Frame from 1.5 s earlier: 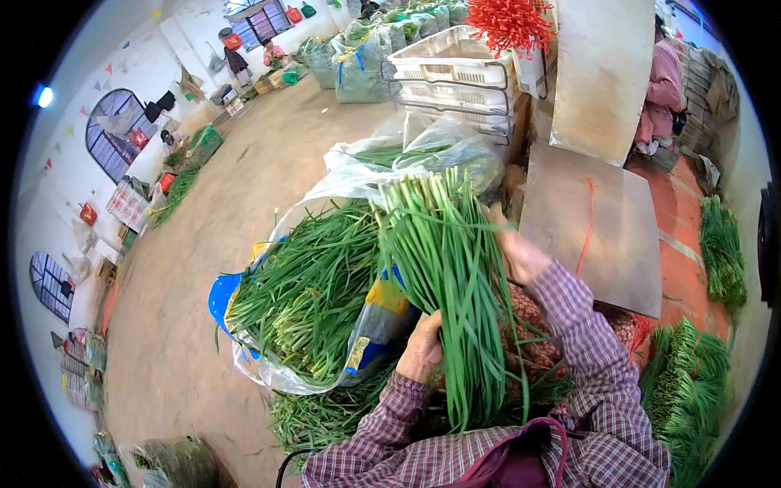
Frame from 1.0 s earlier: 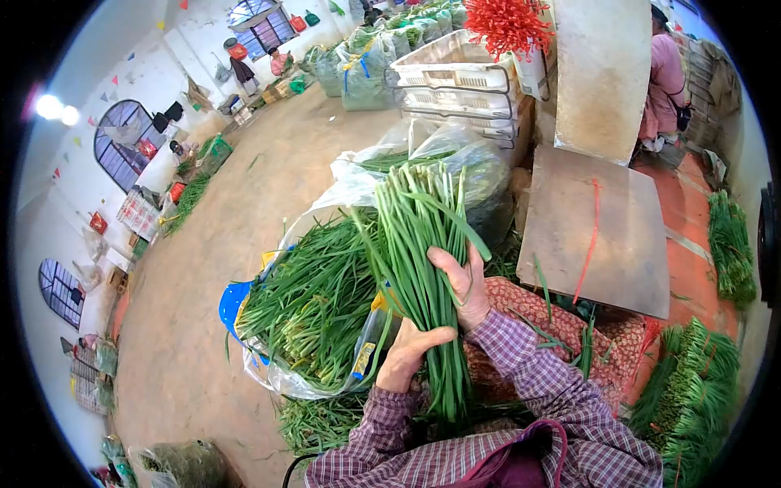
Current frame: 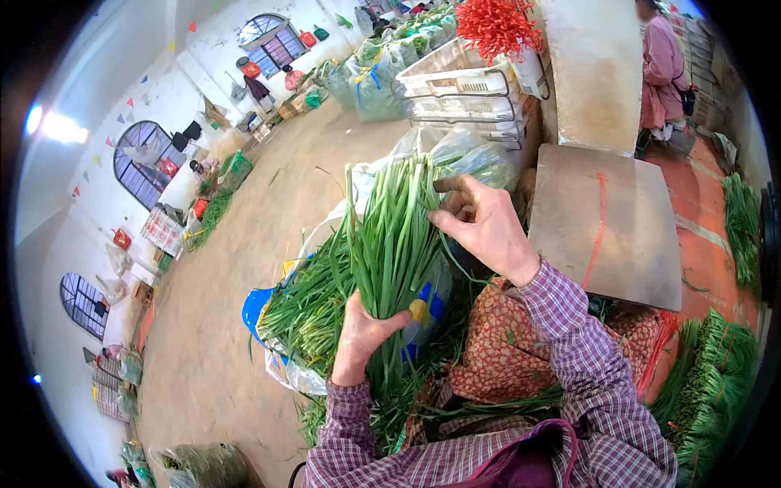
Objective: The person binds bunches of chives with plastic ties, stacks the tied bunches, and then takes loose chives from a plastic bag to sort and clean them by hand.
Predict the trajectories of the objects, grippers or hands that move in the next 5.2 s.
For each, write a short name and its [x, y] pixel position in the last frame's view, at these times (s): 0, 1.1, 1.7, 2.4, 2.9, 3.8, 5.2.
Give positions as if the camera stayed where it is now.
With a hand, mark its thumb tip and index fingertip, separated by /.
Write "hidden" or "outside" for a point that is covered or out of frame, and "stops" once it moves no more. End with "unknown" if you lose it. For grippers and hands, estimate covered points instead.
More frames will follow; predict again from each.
bunch of green chives: [390, 256] [359, 257] [364, 262] [378, 265] [379, 264] [371, 287] [390, 292]
left hand: [410, 314]/[398, 282] [340, 284]/[331, 244] [342, 288]/[341, 245] [357, 284]/[347, 247] [357, 288]/[353, 247] [332, 307]/[342, 267] [357, 305]/[369, 268]
right hand: [438, 216]/[442, 192] [447, 216]/[452, 215] [495, 206]/[499, 207] [431, 254]/[435, 225] [422, 248]/[423, 234] [409, 229]/[415, 210] [456, 217]/[462, 213]

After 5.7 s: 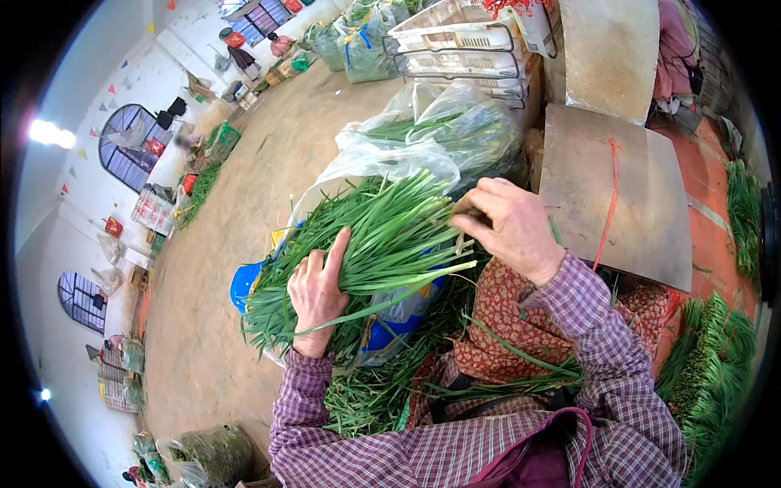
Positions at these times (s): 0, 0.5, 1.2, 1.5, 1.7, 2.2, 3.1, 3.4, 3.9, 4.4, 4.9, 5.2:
bunch of green chives: [376, 248] [373, 244] [406, 203] [419, 251] [404, 269] [393, 280] [437, 295] [404, 279] [400, 284] [402, 286] [402, 286] [397, 293]
left hand: [335, 277]/[343, 230] [332, 280]/[340, 224] [420, 281]/[416, 224] [442, 322]/[437, 268] [425, 333]/[418, 288] [410, 338]/[403, 300] [444, 348]/[441, 312] [415, 339]/[418, 311] [415, 341]/[417, 314] [419, 343]/[417, 316] [413, 346]/[411, 312] [415, 347]/[409, 318]
right hand: [459, 221]/[474, 209] [481, 235]/[479, 234] [543, 181]/[550, 179] [486, 213]/[509, 190] [472, 198]/[489, 191] [461, 185]/[466, 179] [406, 194]/[408, 187] [501, 155]/[507, 150] [475, 188]/[477, 180] [457, 217]/[474, 214] [464, 211]/[467, 206] [497, 144]/[506, 143]

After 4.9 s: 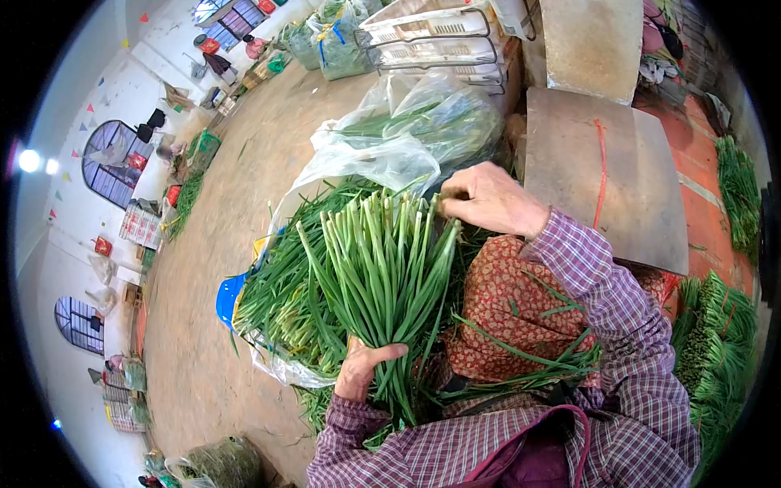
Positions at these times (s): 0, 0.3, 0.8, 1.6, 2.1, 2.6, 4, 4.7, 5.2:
bunch of green chives: [384, 290] [380, 298] [384, 295] [362, 294] [356, 289] [366, 284] [507, 243] [446, 330] [440, 330]
left hand: [401, 352]/[397, 316] [402, 353]/[395, 322] [406, 348]/[396, 320] [388, 353]/[393, 327] [377, 351]/[390, 327] [385, 341]/[396, 314] [264, 393]/[283, 370] [378, 306]/[416, 261] [416, 293]/[413, 266]
right hand: [442, 208]/[446, 202] [474, 134]/[484, 131] [421, 239]/[427, 216] [538, 76]/[533, 72] [417, 230]/[419, 220] [435, 212]/[437, 179] [524, 238]/[503, 231] [480, 350]/[468, 273] [395, 302]/[398, 245]

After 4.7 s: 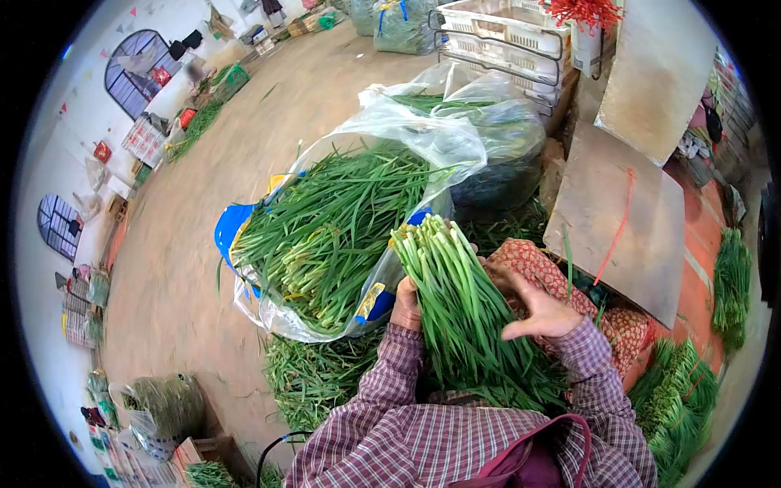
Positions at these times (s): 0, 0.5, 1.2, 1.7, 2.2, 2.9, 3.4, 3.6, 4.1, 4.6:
bunch of green chives: [464, 311] [467, 308] [478, 315] [450, 334] [463, 319] [455, 310] [457, 322] [459, 323] [460, 324] [467, 329]
left hand: [408, 270]/[448, 238] [453, 266]/[451, 239] [460, 261]/[451, 234] [367, 261]/[377, 243] [428, 268]/[445, 226] [423, 270]/[447, 226] [421, 283]/[448, 226] [429, 282]/[452, 226] [431, 280]/[458, 229] [438, 287]/[472, 238]
right hand: [499, 337]/[497, 262] [440, 267]/[452, 213] [461, 239]/[469, 215] [627, 177]/[621, 153] [440, 241]/[428, 209] [472, 285]/[468, 273] [483, 277]/[495, 242] [471, 289]/[476, 251] [471, 272]/[476, 258] [495, 202]/[501, 183]

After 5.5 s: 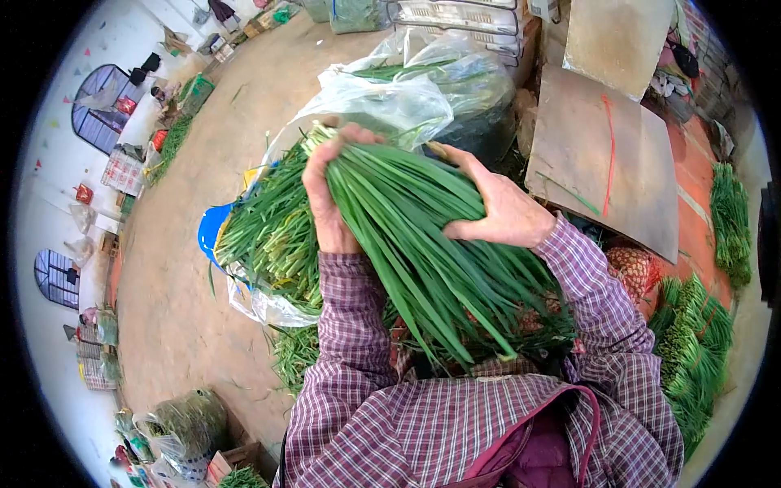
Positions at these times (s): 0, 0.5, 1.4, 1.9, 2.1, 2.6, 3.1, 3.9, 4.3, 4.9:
bunch of green chives: [421, 232] [379, 168] [376, 128] [379, 57] [390, 53] [388, 57] [378, 76] [454, 208] [466, 215] [607, 42]
left hand: [332, 144]/[338, 121] [234, 110]/[237, 97] [247, 79]/[253, 79] outside outside outside [528, 39]/[533, 22] [555, 288]/[571, 268] [571, 264]/[577, 255] unknown
right hand: [450, 232]/[441, 147] [541, 203]/[540, 186] [501, 167]/[494, 134] [454, 165]/[458, 145] [434, 150]/[449, 126] [434, 137]/[446, 127] [517, 251]/[516, 231] [475, 227]/[473, 209] [437, 313]/[436, 300] [598, 119]/[662, 44]

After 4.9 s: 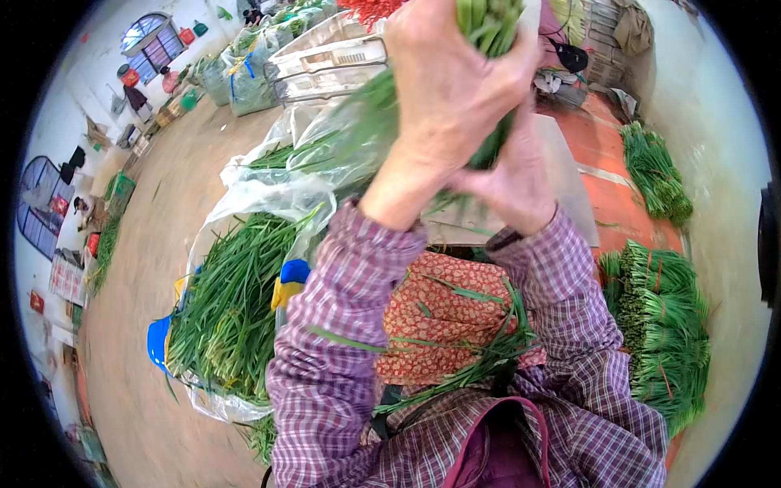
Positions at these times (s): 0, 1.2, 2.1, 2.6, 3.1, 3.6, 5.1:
bunch of green chives: [445, 85] [546, 183] stops
clear plastic bag with blue and yellow print, full of chives: [238, 303] [238, 303] [248, 261] [239, 254] [227, 256] [227, 258] [241, 240]
left hand: [521, 28]/[504, 3] [293, 201]/[290, 206] [242, 224]/[242, 232] [266, 226]/[263, 231] [301, 233]/[283, 226] [314, 256]/[297, 229] [253, 231]/[242, 234]
right hand: [437, 177]/[497, 65] [419, 180]/[416, 143] [315, 137]/[314, 145] [306, 131]/[306, 139] [317, 142]/[318, 151] [322, 143]/[325, 150] [287, 118]/[285, 124]

